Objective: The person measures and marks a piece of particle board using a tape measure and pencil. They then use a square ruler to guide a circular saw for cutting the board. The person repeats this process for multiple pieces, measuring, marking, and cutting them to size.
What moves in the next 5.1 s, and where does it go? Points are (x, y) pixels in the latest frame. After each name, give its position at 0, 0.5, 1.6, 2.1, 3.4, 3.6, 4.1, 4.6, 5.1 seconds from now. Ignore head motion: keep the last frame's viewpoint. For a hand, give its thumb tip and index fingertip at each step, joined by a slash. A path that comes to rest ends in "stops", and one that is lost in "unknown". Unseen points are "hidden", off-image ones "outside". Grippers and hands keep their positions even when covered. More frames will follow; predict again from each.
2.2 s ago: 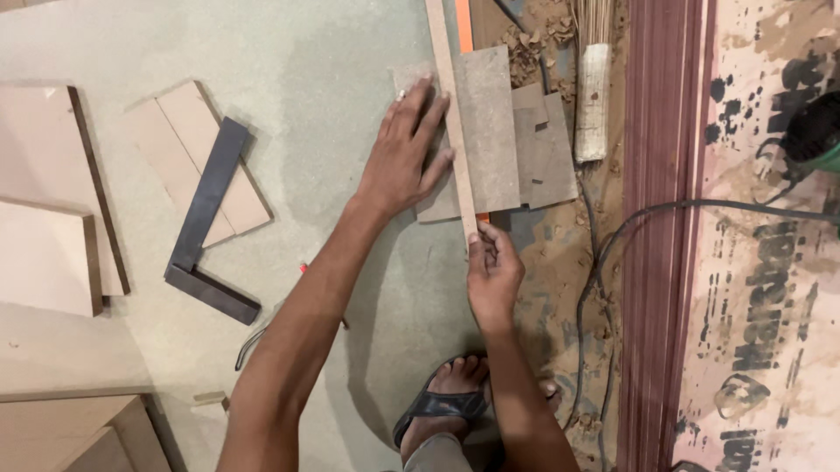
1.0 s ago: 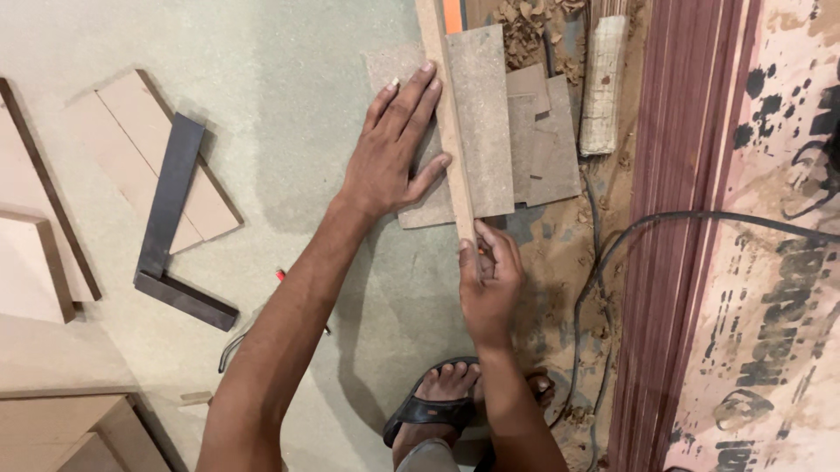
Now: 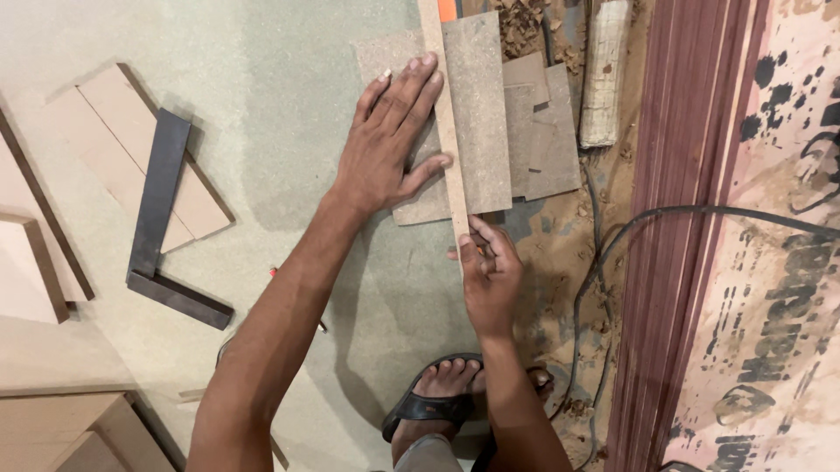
green circular saw: outside outside outside outside outside outside outside (730, 169) (567, 256)
long wooden guide strip: (448, 125) (453, 144) (451, 162) (451, 163) (440, 143) stops
left hand: (453, 158)/(434, 74) (454, 155)/(438, 71) (454, 155)/(435, 75) (451, 156)/(434, 75) (444, 189)/(426, 65) stops
right hand: (464, 237)/(467, 218) (467, 240)/(473, 219) (462, 242)/(467, 221) (463, 238)/(466, 219) (595, 255)/(599, 247) outside/(816, 264) outside (800, 226)/(791, 224) (559, 313)/(566, 304)

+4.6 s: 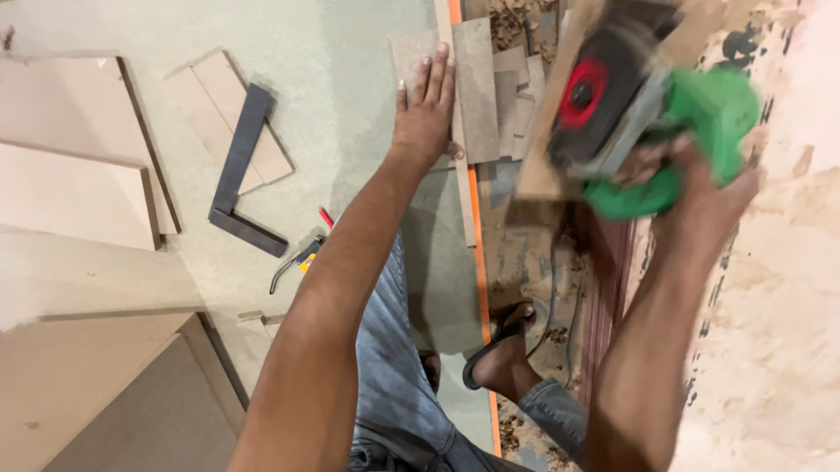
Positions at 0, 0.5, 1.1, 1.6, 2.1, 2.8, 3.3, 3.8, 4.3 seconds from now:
green circular saw: (650, 118) (541, 199) (533, 187) (531, 147) (526, 92) (528, 21) outside (822, 45) (807, 74)
left hand: (454, 158)/(448, 58) (454, 158)/(446, 60) (455, 159)/(442, 58) (455, 159)/(442, 60) (453, 156)/(444, 56) (457, 157)/(445, 52) (453, 153)/(444, 50) (445, 151)/(431, 44) (443, 153)/(425, 49)
right hand: (674, 141)/(670, 142) (537, 233)/(544, 229) (525, 222)/(531, 221) (525, 179)/(532, 179) (520, 122)/(524, 118) (517, 36)/(520, 37) outside outside (830, 134)/(801, 137)

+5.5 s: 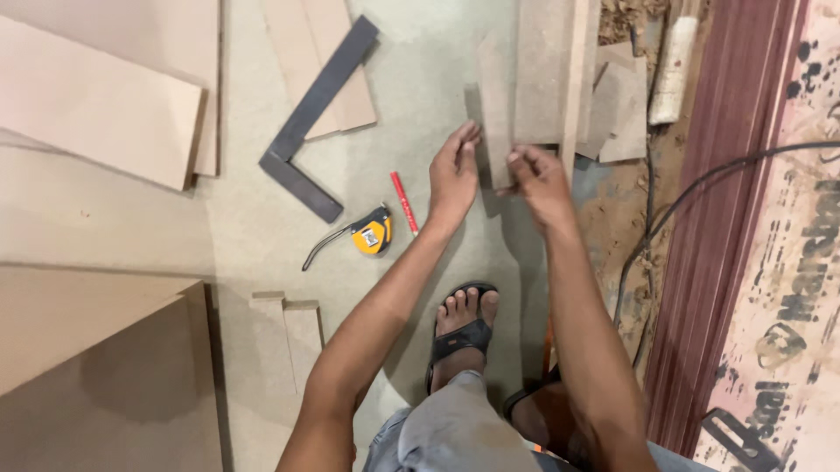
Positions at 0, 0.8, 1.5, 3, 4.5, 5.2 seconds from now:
narrow particle board strip: (495, 111) (473, 119) hidden hidden hidden hidden
black metal try square: (310, 109) (325, 110) (266, 143) stops
small rectangular MDF piece: (344, 52) (344, 52) (454, 63) (436, 90) stops
left hand: (474, 142)/(480, 120) (324, 138)/(293, 120) (377, 139)/(374, 115) (389, 121)/(381, 98) stops
right hand: (515, 154)/(507, 153) (375, 127)/(395, 80) (481, 140)/(471, 103) (502, 123)/(502, 98) (498, 111)/(501, 100) (501, 109)/(504, 102)

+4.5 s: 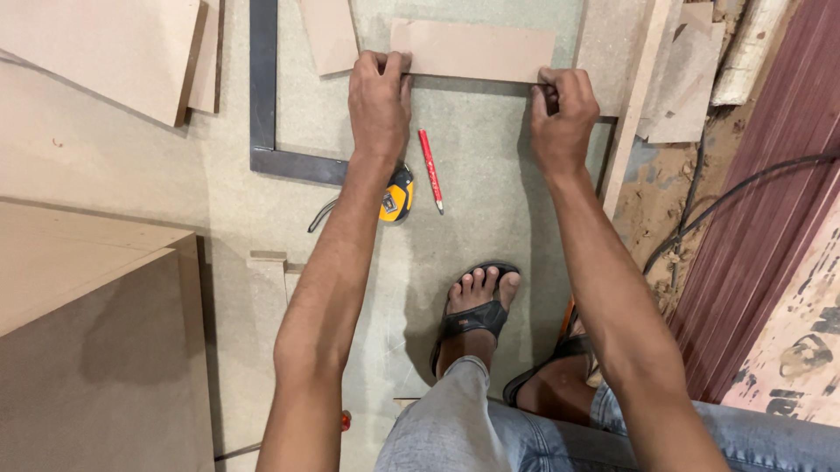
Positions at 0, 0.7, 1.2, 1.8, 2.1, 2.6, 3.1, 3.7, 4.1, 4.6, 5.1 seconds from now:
left hand: (409, 79)/(406, 55) (411, 77)/(406, 56) (411, 75)/(405, 58) (407, 73)/(405, 60) (407, 74)/(405, 56) (407, 60)/(398, 57) (400, 49)/(378, 46) (404, 52)/(386, 51) (405, 51)/(386, 47) (404, 54)/(389, 37) (415, 76)/(403, 42)
right hand: (536, 87)/(543, 75) (541, 86)/(546, 78) (539, 84)/(546, 78) (533, 85)/(544, 81) (534, 86)/(544, 79) (541, 71)/(546, 74) (545, 67)/(547, 78) (545, 66)/(547, 79) (544, 67)/(546, 79) (544, 69)/(553, 58) (532, 91)/(544, 63)

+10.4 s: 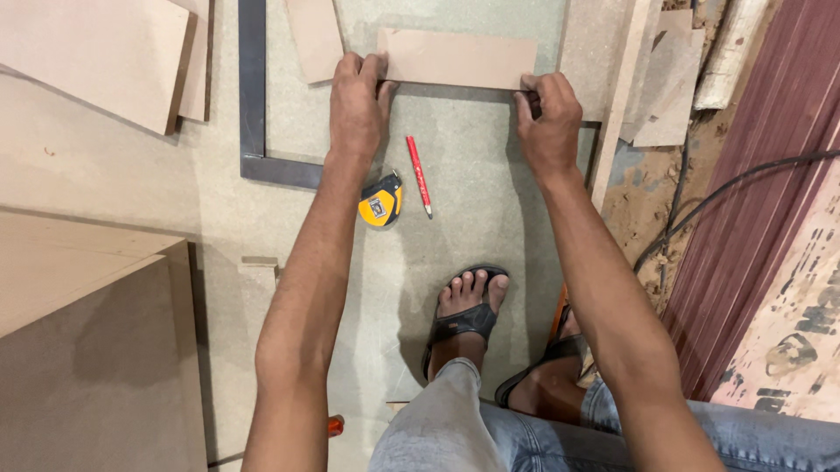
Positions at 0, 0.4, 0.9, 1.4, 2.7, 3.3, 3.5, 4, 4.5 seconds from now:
small rectangular MDF piece: (457, 59) (458, 56) (456, 61) (464, 71) (458, 109) stops
right hand: (517, 95)/(526, 84) (516, 95)/(528, 82) (511, 98)/(528, 75) (528, 91)/(545, 62) (514, 94)/(528, 68) (516, 91)/(533, 69) (526, 78)/(530, 69) stops

